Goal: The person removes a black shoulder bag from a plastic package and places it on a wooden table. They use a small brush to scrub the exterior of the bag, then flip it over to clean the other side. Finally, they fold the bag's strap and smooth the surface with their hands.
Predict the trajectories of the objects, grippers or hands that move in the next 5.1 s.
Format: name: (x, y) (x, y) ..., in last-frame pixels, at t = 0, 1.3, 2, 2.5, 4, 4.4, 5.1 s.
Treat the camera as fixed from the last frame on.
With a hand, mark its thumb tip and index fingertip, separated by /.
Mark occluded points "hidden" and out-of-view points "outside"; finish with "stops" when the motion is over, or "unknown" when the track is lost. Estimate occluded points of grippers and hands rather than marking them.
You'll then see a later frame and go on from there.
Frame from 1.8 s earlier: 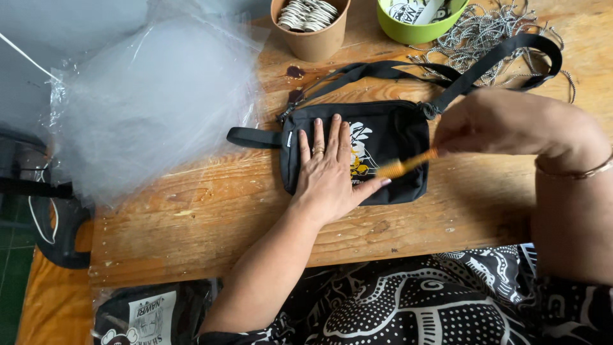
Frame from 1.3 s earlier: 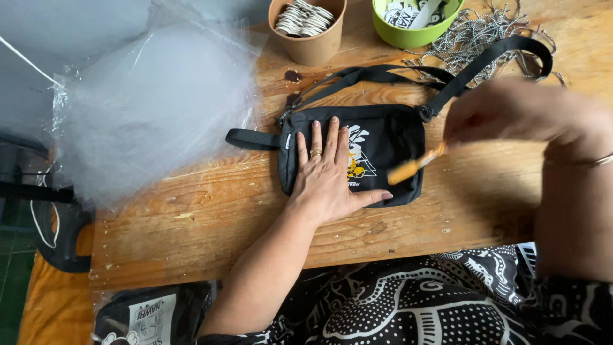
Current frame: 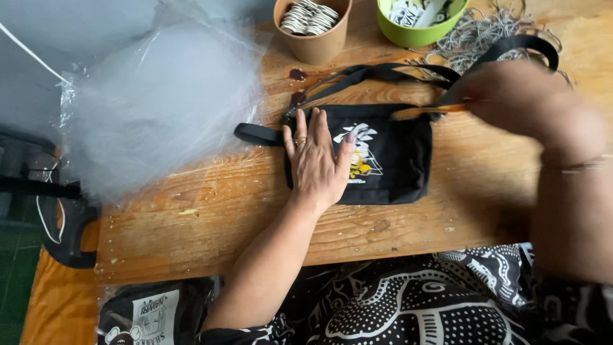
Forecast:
black shoulder bag with printed graphic: (359, 154) (373, 162) (376, 158) (374, 159) (356, 151) stops
orange toothbrush: (445, 108) (352, 147) (364, 140) (393, 179) (427, 106) (419, 103) (461, 113)
left hand: (353, 136)/(324, 113) (285, 124)/(295, 96) (294, 124)/(316, 101) (341, 135)/(327, 112) (363, 156)/(344, 120) (370, 160)/(341, 115) (356, 146)/(333, 113)
right hand: (464, 109)/(453, 101) (376, 145)/(360, 143) (382, 146)/(370, 143) (409, 174)/(401, 177) (448, 100)/(443, 100) (432, 97)/(431, 97) (485, 113)/(478, 112)

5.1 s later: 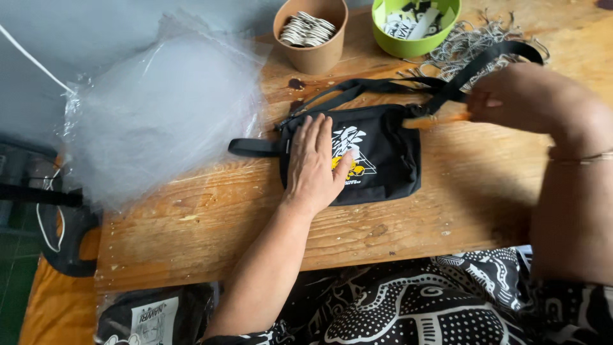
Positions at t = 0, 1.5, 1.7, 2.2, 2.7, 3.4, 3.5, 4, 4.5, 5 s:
black shoulder bag with printed graphic: (351, 155) (364, 175) (368, 179) (364, 156) (353, 136) (362, 148) (358, 154) (355, 155) (355, 156) (352, 159)
orange toothbrush: (453, 118) (428, 111) (431, 107) (445, 95) (437, 130) (407, 107) (394, 132) (399, 104) (404, 108) (347, 121)
left hand: (351, 151)/(329, 120) (322, 146)/(303, 130) (328, 142)/(319, 131) (309, 133)/(301, 124) (305, 152)/(299, 158) (337, 170)/(323, 144) (335, 170)/(317, 155) (356, 170)/(316, 118) (358, 176)/(302, 115) (363, 179)/(296, 109)
right hand: (476, 117)/(470, 117) (384, 143)/(382, 98) (390, 151)/(383, 93) (409, 132)/(419, 107) (406, 164)/(416, 146) (407, 117)/(396, 109) (402, 137)/(393, 128) (408, 112)/(401, 101) (410, 108)/(404, 107) (359, 124)/(359, 119)

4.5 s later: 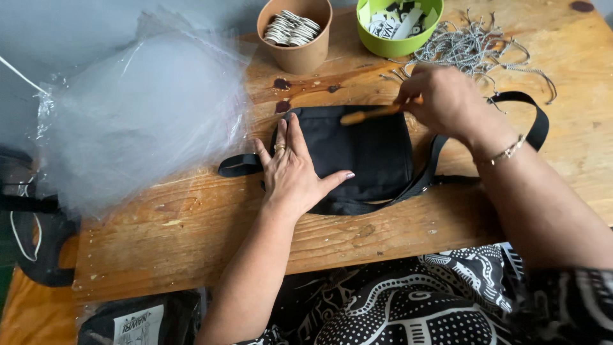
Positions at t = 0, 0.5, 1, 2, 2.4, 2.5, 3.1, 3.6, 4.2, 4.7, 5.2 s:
black shoulder bag with printed graphic: (345, 157) (341, 160) (338, 159) (343, 159) (342, 155) (343, 155) (345, 150) (334, 138) (339, 138) (344, 146) (347, 148)
orange toothbrush: (393, 109) (336, 122) (328, 121) (414, 111) (413, 106) (419, 102) (385, 120) (365, 132) (433, 154) (416, 122) (421, 100)
left hand: (348, 177)/(291, 116) (352, 180)/(285, 109) (351, 178)/(281, 106) (353, 179)/(288, 124) (352, 171)/(280, 131) (353, 167)/(279, 130) (336, 134)/(313, 100) (315, 118)/(295, 106) (334, 141)/(307, 105) (350, 182)/(313, 106) (352, 184)/(312, 102)
right hand: (399, 109)/(393, 108) (349, 125)/(348, 119) (338, 125)/(335, 120) (420, 109)/(425, 97) (423, 105)/(418, 101) (431, 103)/(424, 101) (396, 114)/(394, 115) (376, 133)/(369, 130) (444, 150)/(442, 150) (428, 122)/(432, 122) (430, 99)/(435, 95)

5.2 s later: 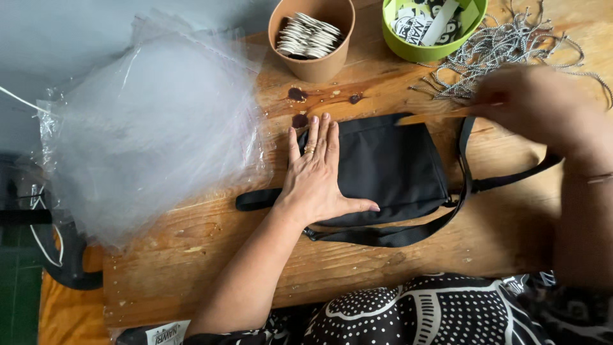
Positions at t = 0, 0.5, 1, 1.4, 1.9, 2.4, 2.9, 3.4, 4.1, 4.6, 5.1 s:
orange toothbrush: (452, 113) (442, 114) (411, 127) (363, 146) (463, 119) (434, 164) (438, 150) (456, 97) (399, 157) (392, 133) (365, 191)
left hand: (377, 209)/(332, 121) (378, 209)/(331, 127) (381, 209)/(323, 114) (383, 208)/(325, 114) (379, 193)/(342, 123) (355, 162)/(330, 115) (360, 167)/(329, 115) (357, 165)/(328, 115) (356, 164)/(328, 116) (355, 166)/(331, 112) (341, 163)/(326, 108)
right hand: (463, 112)/(469, 107) (455, 114)/(458, 109) (425, 128)/(430, 123) (384, 149)/(374, 144) (496, 119)/(479, 112) (456, 156)/(450, 155) (469, 133)/(454, 132) (466, 101)/(454, 96) (428, 154)/(408, 150) (414, 141)/(398, 133) (377, 188)/(389, 194)

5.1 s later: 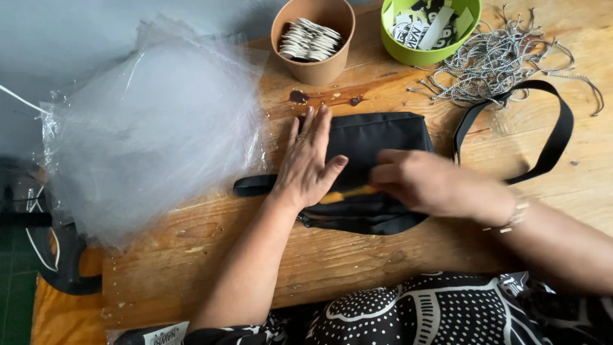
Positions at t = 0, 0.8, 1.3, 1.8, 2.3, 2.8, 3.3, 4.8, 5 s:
orange toothbrush: (368, 190) (464, 156) (393, 192) (426, 175) (442, 131) (447, 104) (444, 99) (400, 108) (356, 170)
left hand: (345, 161)/(329, 109) (351, 159)/(334, 118) (351, 159)/(335, 120) (356, 160)/(331, 117) (359, 162)/(332, 117) (356, 160)/(331, 117) (354, 157)/(332, 118) stops
right hand: (380, 187)/(391, 192) (482, 152)/(474, 154) (414, 191)/(408, 198) (452, 161)/(438, 168) (463, 124)/(458, 122) (463, 112)/(456, 107) (466, 101)/(452, 92) (408, 119)/(403, 112) (374, 166)/(366, 164)

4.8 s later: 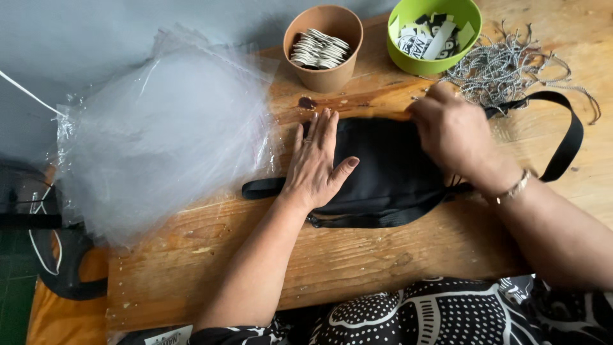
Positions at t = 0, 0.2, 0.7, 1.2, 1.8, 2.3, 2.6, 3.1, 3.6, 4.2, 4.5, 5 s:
black shoulder bag with printed graphic: (374, 169) (370, 167) (374, 168) (373, 169) (365, 166) (389, 160) (390, 172) (377, 173) (377, 185) (375, 192) (384, 191) (384, 192)
orange toothbrush: (404, 116) (363, 174) (405, 134) (441, 111) (418, 175) (472, 123) (482, 88) (436, 102) (439, 97) (361, 183) (457, 135) (437, 140)
left hand: (360, 160)/(335, 112) (359, 160)/(334, 111) (353, 153)/(334, 120) (349, 148)/(334, 124) (310, 143)/(292, 128) (310, 148)/(317, 141) (315, 138)/(330, 165) (314, 172)/(327, 139) (336, 171)/(327, 136) (329, 142)/(322, 130) (339, 146)/(326, 130) (338, 148)/(330, 146)
right hand: (413, 126)/(407, 119) (380, 170)/(372, 168) (426, 133)/(414, 133) (465, 127)/(451, 109) (430, 185)/(412, 140) (484, 161)/(460, 113) (464, 142)/(454, 123) (424, 128)/(462, 134) (448, 107)/(450, 93) (391, 185)/(374, 180) (469, 136)/(458, 130) (453, 138)/(442, 128)

